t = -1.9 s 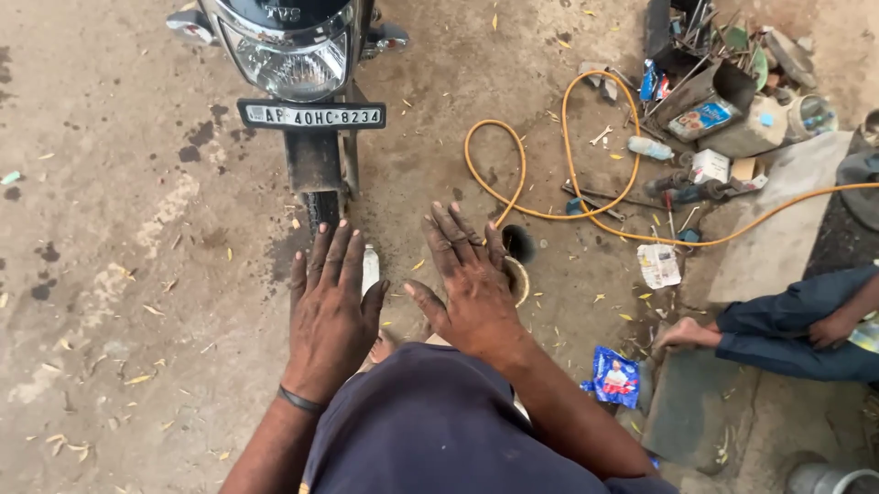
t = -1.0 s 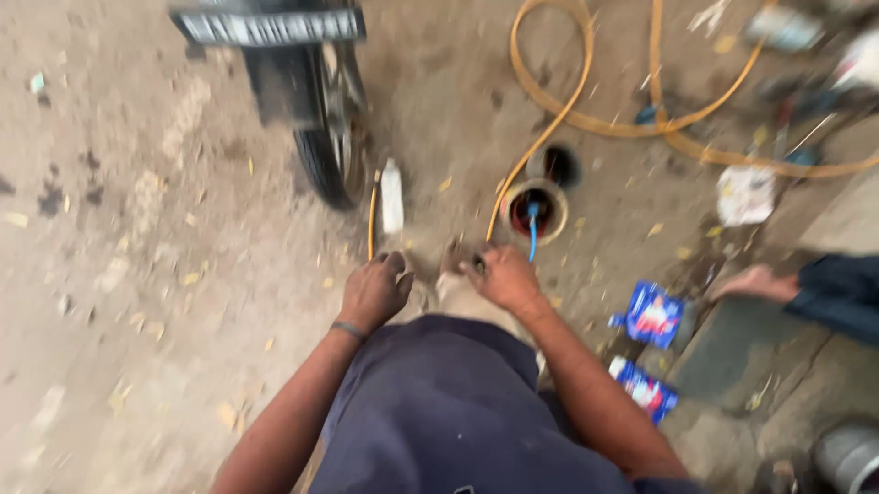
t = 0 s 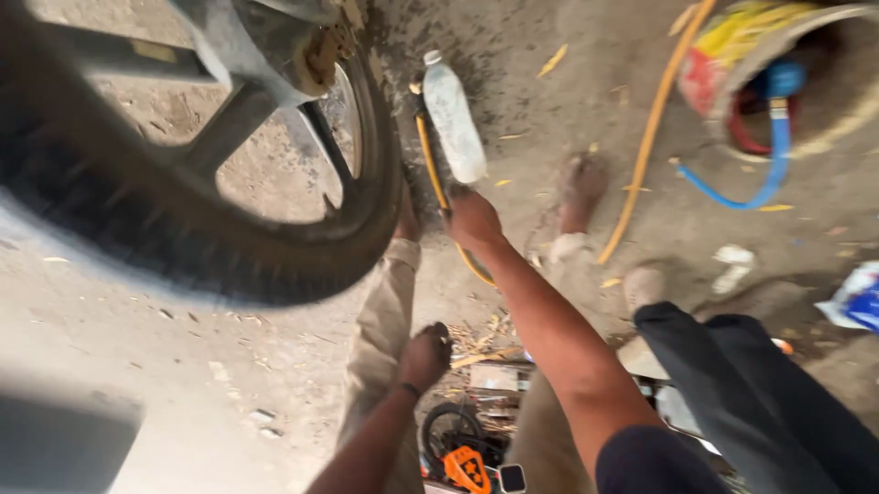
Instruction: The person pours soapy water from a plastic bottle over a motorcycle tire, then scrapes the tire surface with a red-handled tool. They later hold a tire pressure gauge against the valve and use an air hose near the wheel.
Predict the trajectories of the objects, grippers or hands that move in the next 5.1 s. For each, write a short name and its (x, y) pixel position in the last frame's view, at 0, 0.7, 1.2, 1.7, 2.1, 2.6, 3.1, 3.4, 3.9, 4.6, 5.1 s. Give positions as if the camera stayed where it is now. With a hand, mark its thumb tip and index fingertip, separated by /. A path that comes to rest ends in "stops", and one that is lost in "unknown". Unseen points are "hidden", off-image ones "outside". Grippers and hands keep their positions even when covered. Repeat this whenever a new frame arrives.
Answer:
orange air hose: (464, 252) (433, 193) (547, 179) (486, 187) (481, 190) (477, 195) (475, 197) (475, 200) (472, 202) (472, 189) (472, 189)
small whitish plastic bottle: (453, 119) (453, 119) (453, 119) (453, 119) (453, 119) (453, 119) (453, 119) (453, 119) (453, 119) (426, 91) (615, 241)
left hand: (456, 335)/(450, 327) (486, 344)/(483, 328) (503, 337)/(497, 328) (519, 338)/(515, 332) (510, 339)/(509, 336) (504, 337)/(501, 334) (498, 336)/(497, 334) (494, 338)/(493, 335) (490, 332)/(486, 327) (478, 321)/(476, 308) (482, 282)/(486, 267)
right hand: (426, 201)/(441, 178) (421, 112)/(428, 106) (317, 198)/(353, 198) (335, 188)/(363, 189) (321, 193)/(348, 192) (317, 204)/(336, 189) (312, 204)/(326, 184) (310, 203)/(331, 189) (299, 203)/(324, 195) (396, 100)/(455, 54) (614, 279)/(689, 235)

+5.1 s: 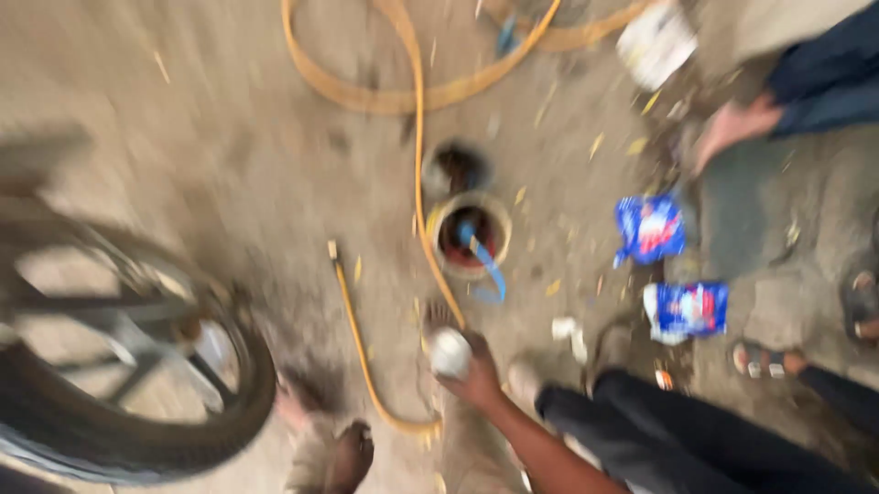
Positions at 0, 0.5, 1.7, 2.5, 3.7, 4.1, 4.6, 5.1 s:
small whitish plastic bottle: (449, 353) (558, 220) outside outside outside outside hidden hidden
left hand: (374, 423)/(373, 411) (261, 294)/(253, 281) outside outside outside outside outside outside
right hand: (430, 370)/(450, 326) (543, 231)/(586, 189) outside outside outside outside outside outside

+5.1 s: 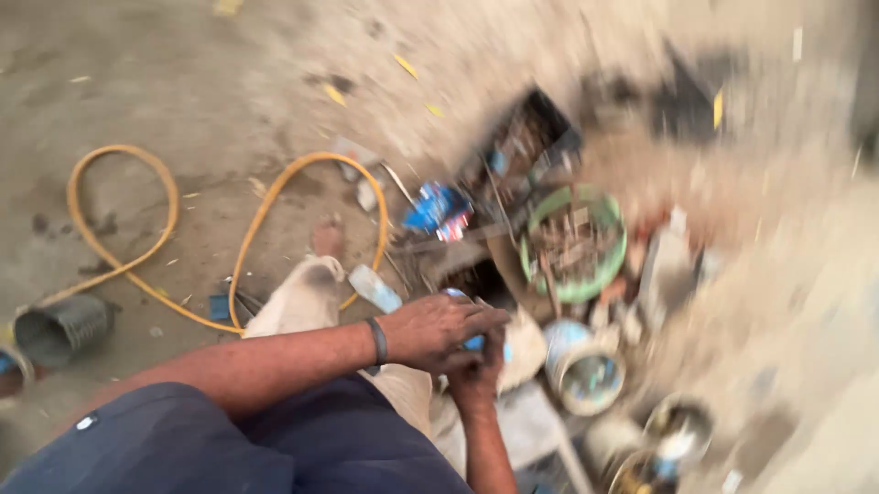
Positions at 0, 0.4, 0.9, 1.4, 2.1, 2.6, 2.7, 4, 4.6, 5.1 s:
blue-capped bottle of soapy water: (467, 321) (226, 142) outside outside outside outside outside hidden hidden hidden
left hand: (469, 355)/(504, 313) (198, 128)/(238, 120) outside outside outside outside outside outside outside outside
right hand: (452, 335)/(482, 310) (140, 121)/(161, 22) outside outside outside outside outside unknown

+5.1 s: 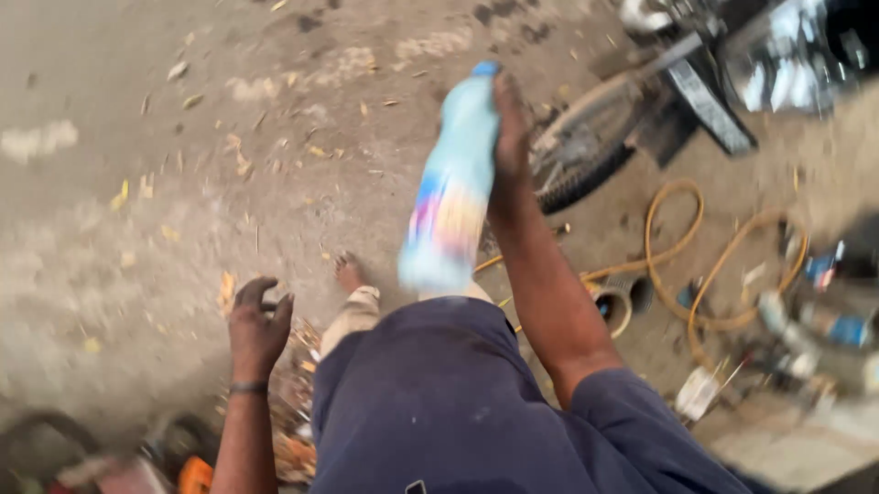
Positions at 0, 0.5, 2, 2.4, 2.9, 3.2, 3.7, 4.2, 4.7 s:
blue-capped bottle of soapy water: (452, 185) (609, 285) (694, 284) (701, 272) (678, 230) (659, 228) (713, 254) (579, 276) (560, 258)
left hand: (288, 301)/(273, 285) (355, 232)/(346, 217) (551, 202)/(561, 186) (564, 193)/(577, 176) (703, 254)/(793, 230) (625, 241)/(687, 221) (623, 271)/(660, 233) (534, 267)/(539, 252) (505, 251)/(504, 242)
right hand: (483, 116)/(457, 109) (676, 245)/(660, 221) (761, 288)/(752, 263) (749, 283)/(740, 258) (720, 207)/(689, 187) (726, 218)/(703, 202) (748, 240)/(831, 267) (588, 250)/(578, 254) (567, 231)/(553, 240)

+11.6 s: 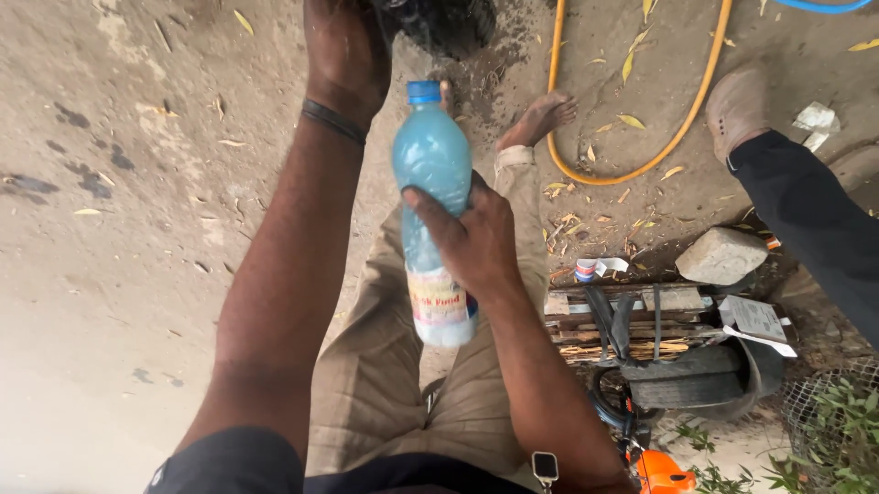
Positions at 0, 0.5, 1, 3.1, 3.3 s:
blue-capped bottle of soapy water: (434, 217) (466, 218) (510, 205) (467, 244) (463, 240)
right hand: (416, 199)/(429, 194) (449, 207)/(459, 194) (488, 195)/(501, 185) (430, 256)/(452, 210) (439, 234)/(453, 207)

